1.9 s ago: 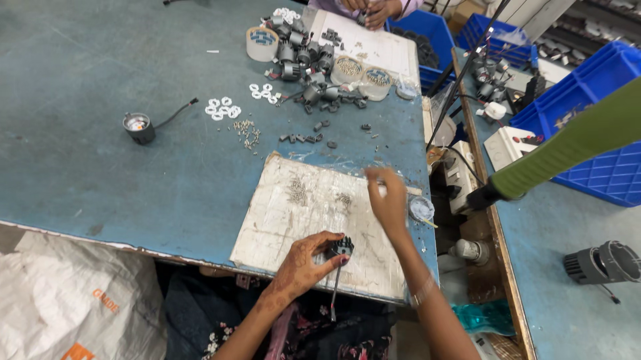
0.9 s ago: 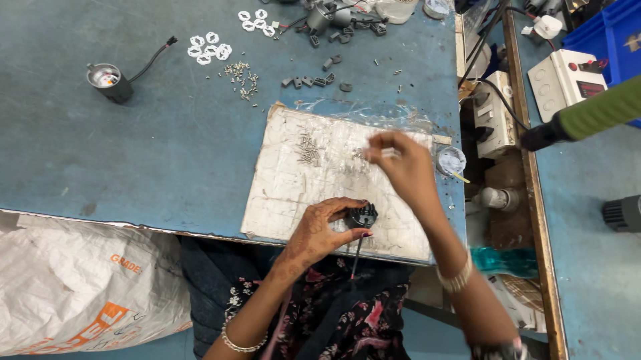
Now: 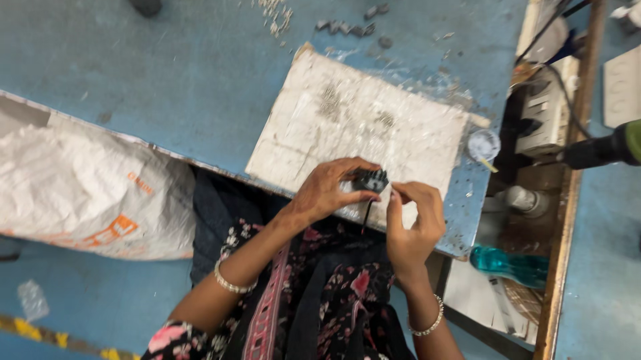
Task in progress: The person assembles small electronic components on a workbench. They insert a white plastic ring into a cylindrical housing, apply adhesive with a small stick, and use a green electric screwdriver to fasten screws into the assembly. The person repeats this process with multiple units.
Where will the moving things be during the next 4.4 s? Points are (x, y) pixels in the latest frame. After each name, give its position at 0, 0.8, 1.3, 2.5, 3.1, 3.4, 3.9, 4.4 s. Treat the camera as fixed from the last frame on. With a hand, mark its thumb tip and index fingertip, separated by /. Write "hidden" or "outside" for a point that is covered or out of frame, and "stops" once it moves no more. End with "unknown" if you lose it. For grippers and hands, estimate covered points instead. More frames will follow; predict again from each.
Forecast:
dark cylindrical housing with wire: (369, 181) (377, 187) (373, 187) (360, 194) (363, 191) (363, 191) (365, 194) (366, 200)
small gray plastic cap: hidden (339, 239) (350, 259) hidden hidden (387, 239) (371, 234) hidden
left hand: (378, 201)/(378, 170) (375, 193)/(374, 170) (381, 204)/(381, 174) (369, 216)/(382, 178) (366, 213)/(379, 178) (365, 215)/(380, 177) (366, 217)/(382, 179) (375, 221)/(383, 187)
right hand: (387, 200)/(389, 194) (326, 226)/(338, 205) (336, 248)/(344, 233) (384, 209)/(380, 203) (384, 216)/(368, 227) (394, 212)/(371, 232) (378, 216)/(364, 235) (363, 234)/(352, 245)

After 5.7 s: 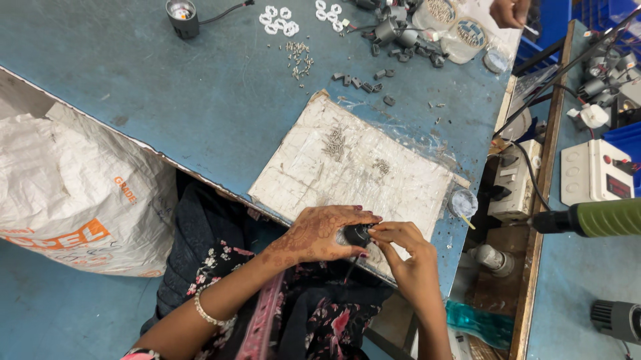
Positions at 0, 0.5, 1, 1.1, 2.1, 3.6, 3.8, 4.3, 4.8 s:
green electric screwdriver: (599, 218) (599, 218) (599, 218) (599, 218) (599, 218) (599, 218) (599, 218) (599, 218) (578, 209)
left hand: (365, 258)/(375, 220) (366, 246)/(368, 238) (369, 247)/(370, 238) (368, 246)/(370, 237) (365, 240)/(368, 233) (366, 238)/(370, 230) (365, 238)/(370, 230) (366, 241)/(369, 233) (368, 243)/(369, 234)
right hand: (377, 243)/(373, 232) (375, 250)/(376, 241) (353, 158)/(353, 152) (352, 157)/(353, 153) (379, 242)/(384, 224) (377, 243)/(373, 226) (376, 245)/(372, 229) (587, 179)/(592, 160) outside/(595, 162)

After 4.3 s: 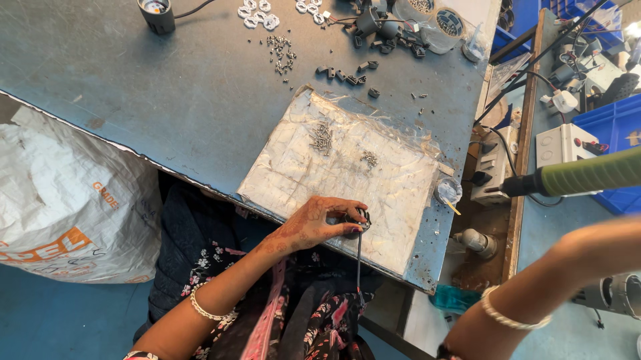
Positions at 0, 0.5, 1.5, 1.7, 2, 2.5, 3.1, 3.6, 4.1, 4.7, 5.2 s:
green electric screwdriver: (583, 175) (559, 189) (510, 229) (509, 231) (506, 229) (504, 232) (507, 222) (498, 219) (495, 233) (487, 221) (476, 214)
left hand: (357, 233)/(359, 225) (360, 234)/(359, 226) (358, 241)/(361, 230) (358, 240)/(361, 230) (359, 242)/(362, 231) (358, 242)/(361, 230) (358, 240)/(363, 225) (358, 241)/(364, 226) (358, 242)/(361, 229) (355, 242)/(360, 226) (357, 242)/(370, 205)
right hand: (562, 162)/(566, 145) outside/(571, 145) (563, 288)/(473, 216) (541, 284)/(473, 214) (550, 285)/(469, 216) (539, 282)/(462, 216) (559, 278)/(470, 208) (545, 267)/(457, 209) (441, 205)/(450, 205) (437, 196)/(441, 199) (427, 194)/(439, 192)

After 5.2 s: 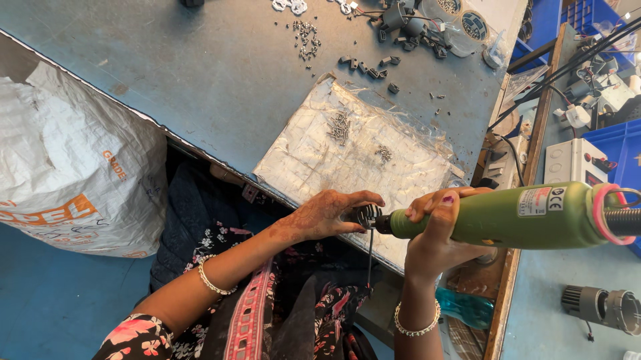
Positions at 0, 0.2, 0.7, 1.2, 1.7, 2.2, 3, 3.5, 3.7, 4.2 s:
green electric screwdriver: (498, 218) (501, 220) (511, 247) (505, 234) (534, 237) (527, 235) (525, 231) (532, 223) (579, 222) outside
left hand: (365, 236)/(382, 200) (363, 235)/(379, 199) (366, 236)/(382, 207) (364, 239)/(380, 210) (363, 238)/(379, 208) (365, 240)/(379, 210) (372, 236)/(377, 213) (367, 239)/(378, 211) (368, 231)/(379, 199) (360, 196)/(380, 205)
right hand: (448, 193)/(460, 192) (450, 195)/(461, 195) (444, 209)/(472, 206) (448, 208)/(468, 206) (481, 214)/(496, 209) (478, 205)/(497, 204) (468, 194)/(487, 201) (488, 193)/(501, 198) (602, 198)/(627, 195) (365, 246)/(415, 218)

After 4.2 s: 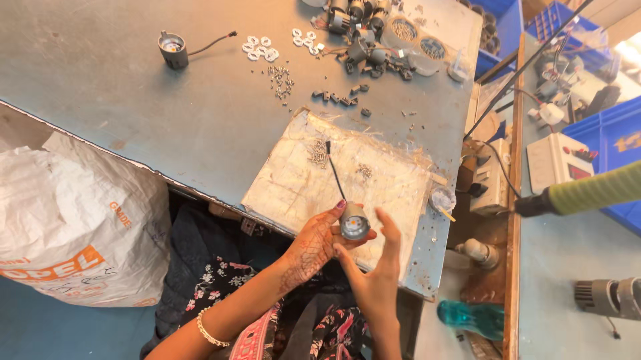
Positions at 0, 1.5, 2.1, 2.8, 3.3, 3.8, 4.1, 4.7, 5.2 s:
dark cylindrical housing with wire: (353, 223) (198, 68) (170, 49) stops
dark cylindrical housing with wire: (358, 50) (358, 50) (363, 53) (397, 61) (370, 235) (366, 271) (371, 279) (356, 235) (354, 224)
left hand: (337, 205)/(359, 211) (208, 72)/(202, 76) (359, 65)/(352, 41) (401, 80)/(394, 59) (385, 257)/(385, 231) (389, 300)/(380, 272) (388, 304)/(380, 272) (364, 260)/(366, 230) (363, 229)/(354, 196)
right hand: (345, 248)/(383, 215) (386, 210)/(378, 214) (381, 223)/(375, 225) (382, 216)/(374, 218) (367, 263)/(361, 257) (369, 291)/(361, 284) (393, 300)/(393, 282) (375, 235)/(373, 231) (370, 224)/(368, 219)

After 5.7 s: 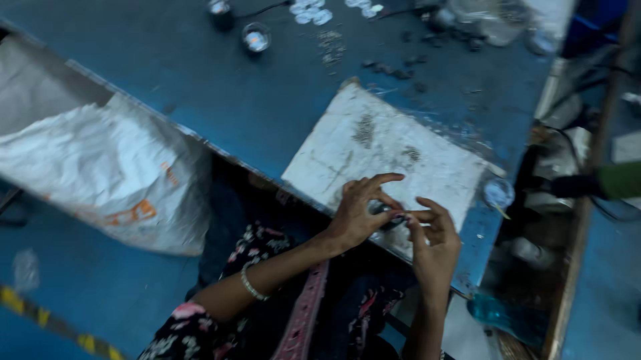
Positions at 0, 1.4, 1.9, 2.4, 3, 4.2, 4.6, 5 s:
dark cylindrical housing with wire: (392, 215) (387, 207) (389, 205) (392, 206) (390, 211) (399, 197) (395, 208) (399, 205)
white plastic ring: (322, 17) (322, 17) (322, 17) (322, 17) (322, 17) (337, 13) (448, 209) (425, 225)
left hand: (402, 215)/(404, 178) (398, 215)/(406, 196) (395, 210)/(400, 202) (393, 209)/(399, 202) (392, 211)/(392, 208) (400, 204)/(399, 197) (400, 205)/(400, 195) (407, 203)/(406, 200)
right hand: (409, 218)/(419, 201) (404, 216)/(418, 192) (404, 211)/(405, 202) (403, 212)/(406, 207) (408, 216)/(406, 216) (341, 17)/(341, 14) (455, 212)/(439, 205) (431, 231)/(430, 220)

